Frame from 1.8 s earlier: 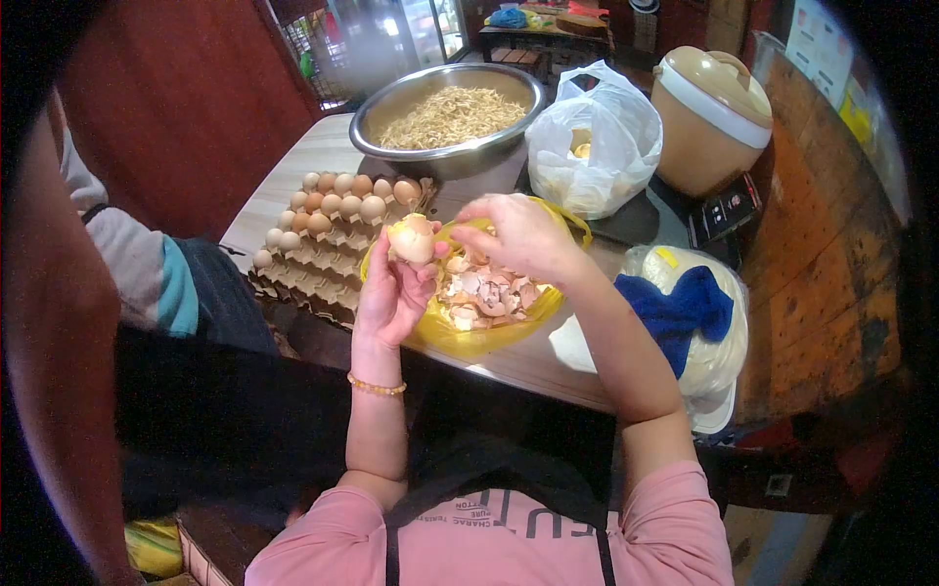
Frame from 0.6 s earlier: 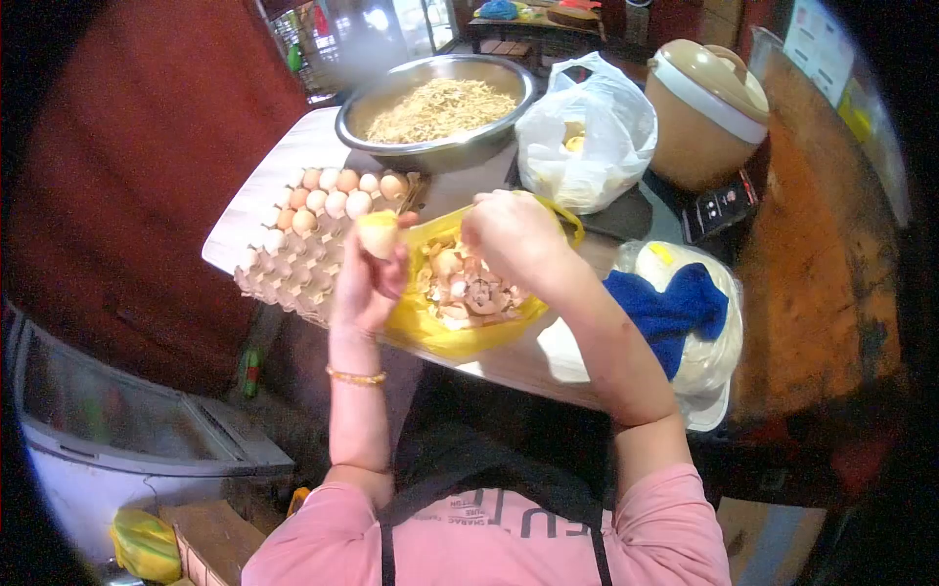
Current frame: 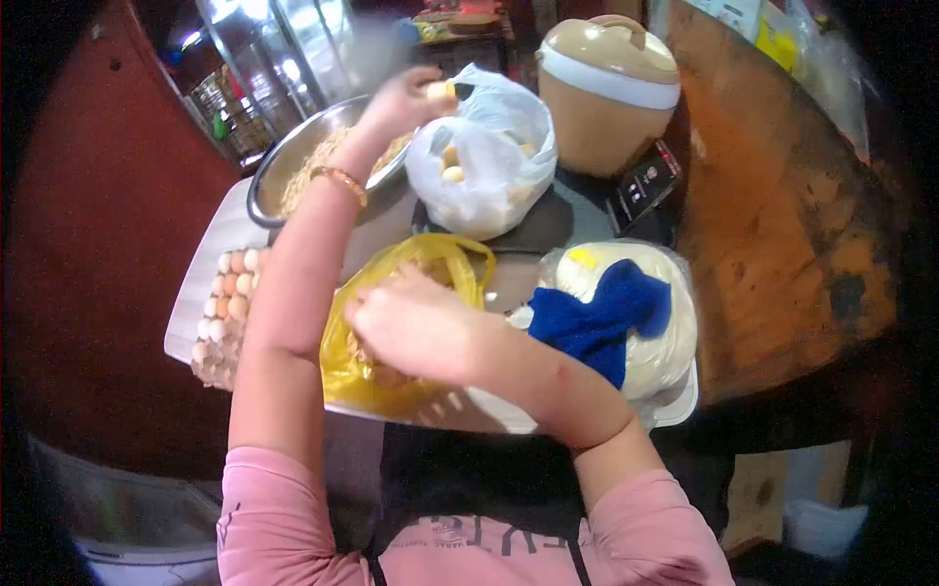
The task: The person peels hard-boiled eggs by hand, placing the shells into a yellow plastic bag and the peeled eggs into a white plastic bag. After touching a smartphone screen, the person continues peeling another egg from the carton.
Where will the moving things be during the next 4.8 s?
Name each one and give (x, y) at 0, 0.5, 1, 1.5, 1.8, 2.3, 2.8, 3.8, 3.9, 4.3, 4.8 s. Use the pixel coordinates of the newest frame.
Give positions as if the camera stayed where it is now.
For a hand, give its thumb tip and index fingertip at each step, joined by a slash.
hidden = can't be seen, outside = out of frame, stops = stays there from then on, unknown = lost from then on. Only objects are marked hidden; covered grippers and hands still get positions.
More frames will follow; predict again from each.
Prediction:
left hand: (456, 101)/(439, 73) (116, 402)/(152, 494) unknown
right hand: (379, 336)/(373, 316) (373, 355)/(377, 333) (378, 345)/(373, 317) (369, 337)/(358, 320) (394, 335)/(377, 323) (413, 366)/(410, 347) (667, 166)/(676, 162) (665, 203)/(670, 195) (657, 207)/(660, 200) (648, 211)/(651, 206) (657, 206)/(666, 201)

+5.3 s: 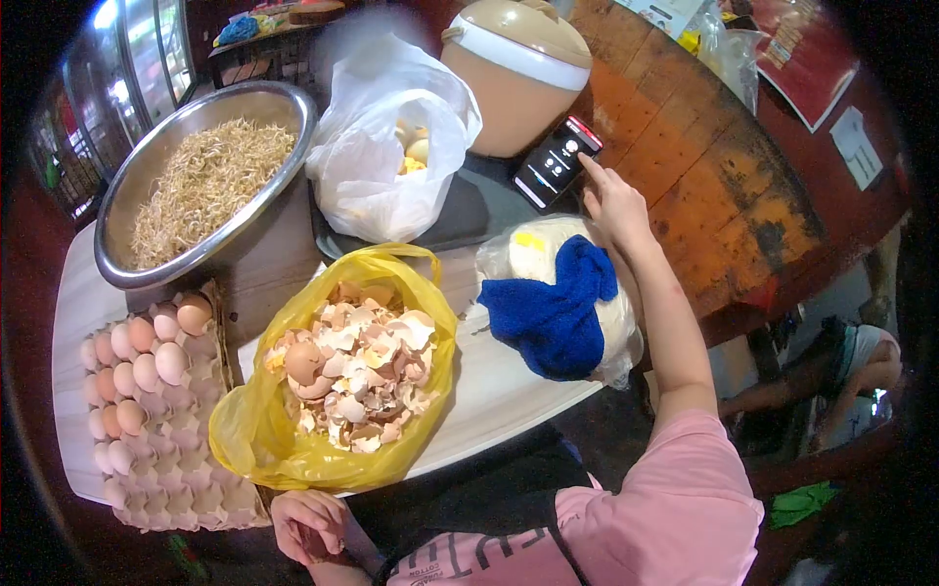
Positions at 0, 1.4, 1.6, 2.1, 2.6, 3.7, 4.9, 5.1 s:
pale boiled egg: (114, 492) (114, 492) (114, 492) (114, 492) (114, 492) (114, 492) (90, 499) (444, 492)
right hand: (588, 189)/(584, 154) (592, 187)/(602, 146) (589, 195)/(598, 155) unknown

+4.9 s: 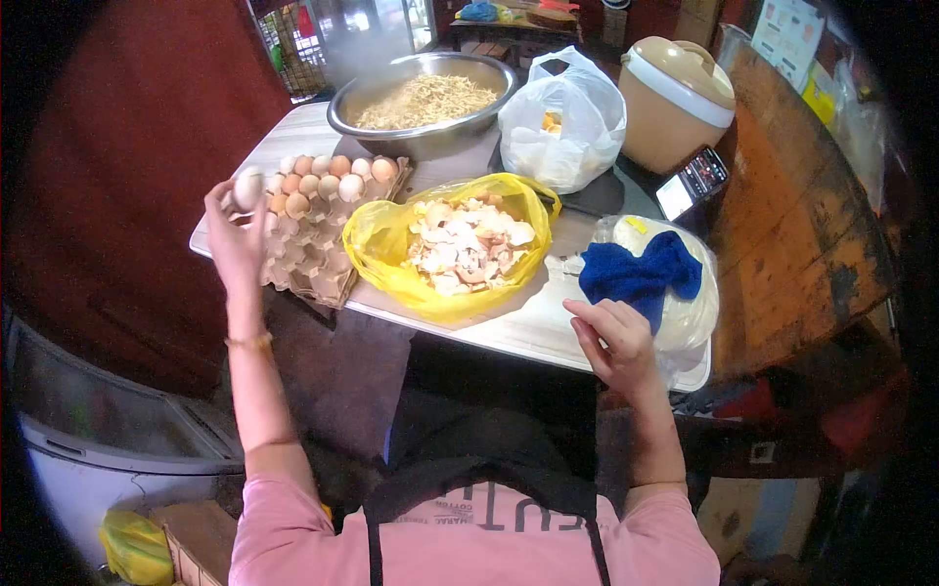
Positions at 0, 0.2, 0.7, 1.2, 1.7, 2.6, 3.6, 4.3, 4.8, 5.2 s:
pale boiled egg: (248, 189) (457, 284) (466, 219) (456, 227) (463, 229) (460, 227) (416, 194) (473, 203) (473, 208) (482, 207)
left hand: (261, 192)/(234, 180) (463, 305)/(445, 260) (450, 212)/(467, 200) (446, 214)/(459, 220) (449, 211)/(465, 223) (445, 199)/(467, 219) (387, 183)/(413, 187) (450, 199)/(469, 197) (446, 200)/(469, 203) (477, 217)/(479, 209)
right hand: (579, 321)/(573, 302) (559, 318)/(551, 301) (484, 245)/(477, 173) (456, 245)/(447, 197) (461, 236)/(455, 202) (467, 218)/(466, 207) (456, 234)/(460, 229) (495, 195)/(489, 187) (503, 192)/(496, 189) (504, 190)/(498, 185)

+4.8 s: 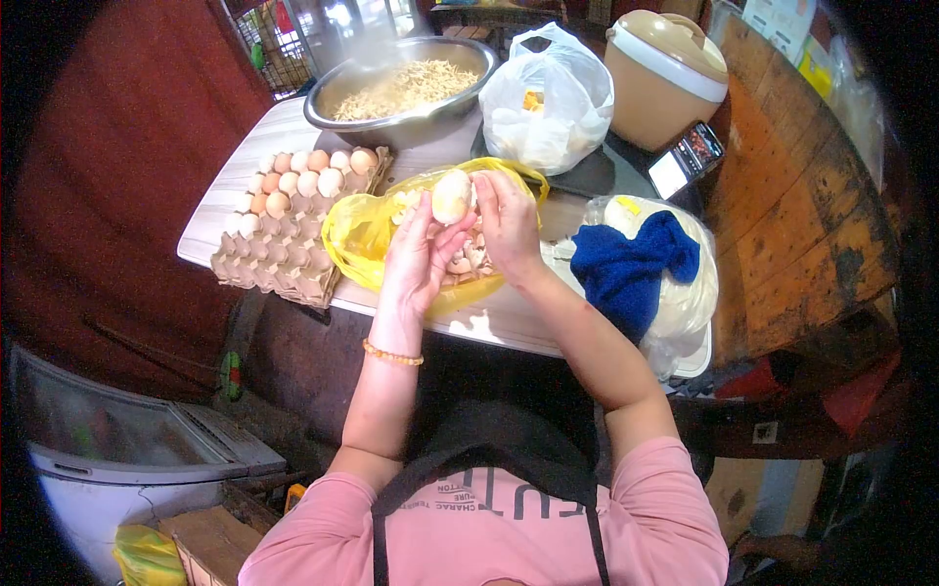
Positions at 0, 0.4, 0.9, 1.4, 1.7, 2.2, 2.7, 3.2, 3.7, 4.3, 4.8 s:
pale boiled egg: (452, 196) (460, 195) (461, 192) (461, 193) (444, 202) (435, 202) (441, 206) (424, 202) (416, 190) (446, 203) (439, 192)
left hand: (423, 190)/(448, 190) (456, 206)/(459, 196) (456, 204)/(452, 199) (445, 194)/(453, 191) (422, 184)/(445, 190) (412, 184)/(436, 187) (422, 187)/(444, 190) (393, 189)/(425, 185) (391, 182)/(418, 179) (441, 191)/(446, 183) (413, 191)/(424, 184)
right hand: (482, 177)/(476, 175) (482, 176)/(478, 170) (483, 173)/(476, 170) (488, 174)/(481, 164) (474, 186)/(460, 176) (443, 199)/(445, 172) (457, 196)/(458, 184) (467, 191)/(470, 183) (458, 187)/(458, 177) (455, 185)/(454, 173) (475, 165)/(463, 166)

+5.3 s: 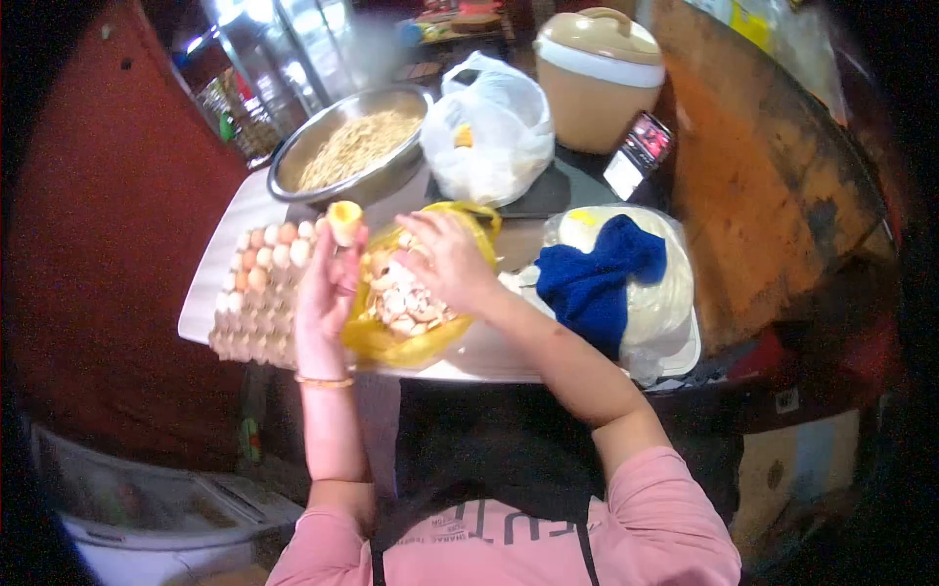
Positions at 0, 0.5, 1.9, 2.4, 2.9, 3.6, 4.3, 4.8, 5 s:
pale boiled egg: (345, 221) (477, 90) hidden hidden hidden hidden hidden hidden hidden
white boiled egg: (301, 252) hidden (295, 247) (496, 355) (397, 264) (394, 267) (387, 255) (402, 257) (403, 257)
left hand: (320, 223)/(342, 213) (486, 98)/(473, 81) (303, 236)/(286, 230) (507, 362)/(503, 327) (374, 257)/(394, 249) (378, 260)/(396, 253) (365, 253)/(382, 246) (398, 260)/(397, 252) (399, 261)/(398, 253)
right hand: (403, 248)/(406, 219) (396, 278)/(400, 250) (446, 208)/(454, 204) (471, 181)/(477, 179) (398, 286)/(382, 226) (396, 270)/(381, 233) (390, 254)/(400, 224) (407, 238)/(403, 229) (412, 234)/(404, 229)

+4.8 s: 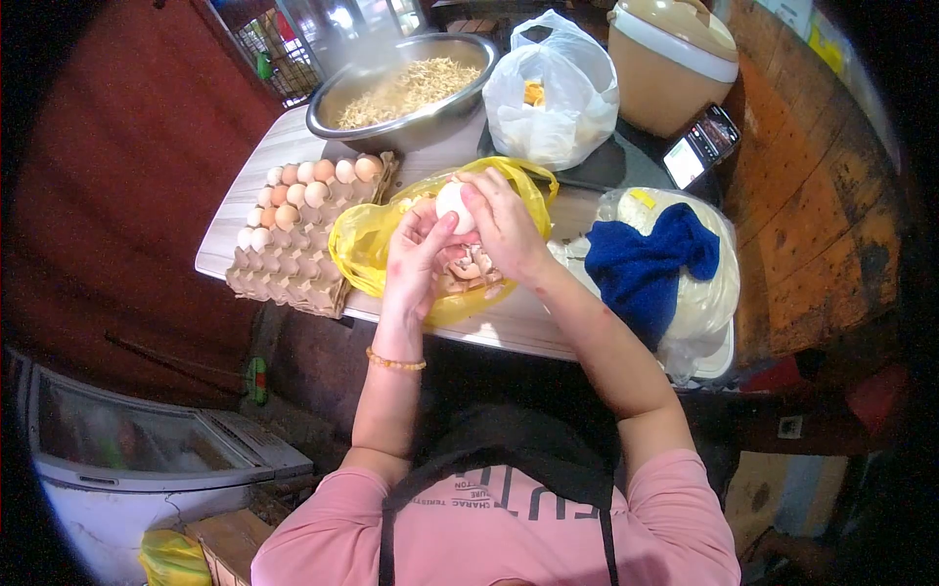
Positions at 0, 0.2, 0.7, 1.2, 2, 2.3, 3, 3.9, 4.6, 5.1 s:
white boiled egg: (456, 208) (457, 208) (446, 204) (453, 205) (445, 213) (441, 206) (441, 205) (442, 211) (438, 216) (434, 201)
left hand: (451, 210)/(449, 202) (452, 212)/(451, 203) (421, 207)/(444, 195) (454, 213)/(456, 199) (444, 218)/(454, 209) (424, 212)/(440, 204) (422, 202)/(445, 193) (434, 200)/(448, 194) (431, 207)/(442, 202) (421, 198)/(432, 190)
right hand: (465, 188)/(459, 178) (471, 185)/(460, 178) (488, 172)/(475, 173) (469, 185)/(466, 182) (461, 189)/(458, 185) (477, 177)/(470, 183) (456, 195)/(454, 185) (462, 194)/(459, 185) (457, 193)/(457, 186) (467, 180)/(464, 181)

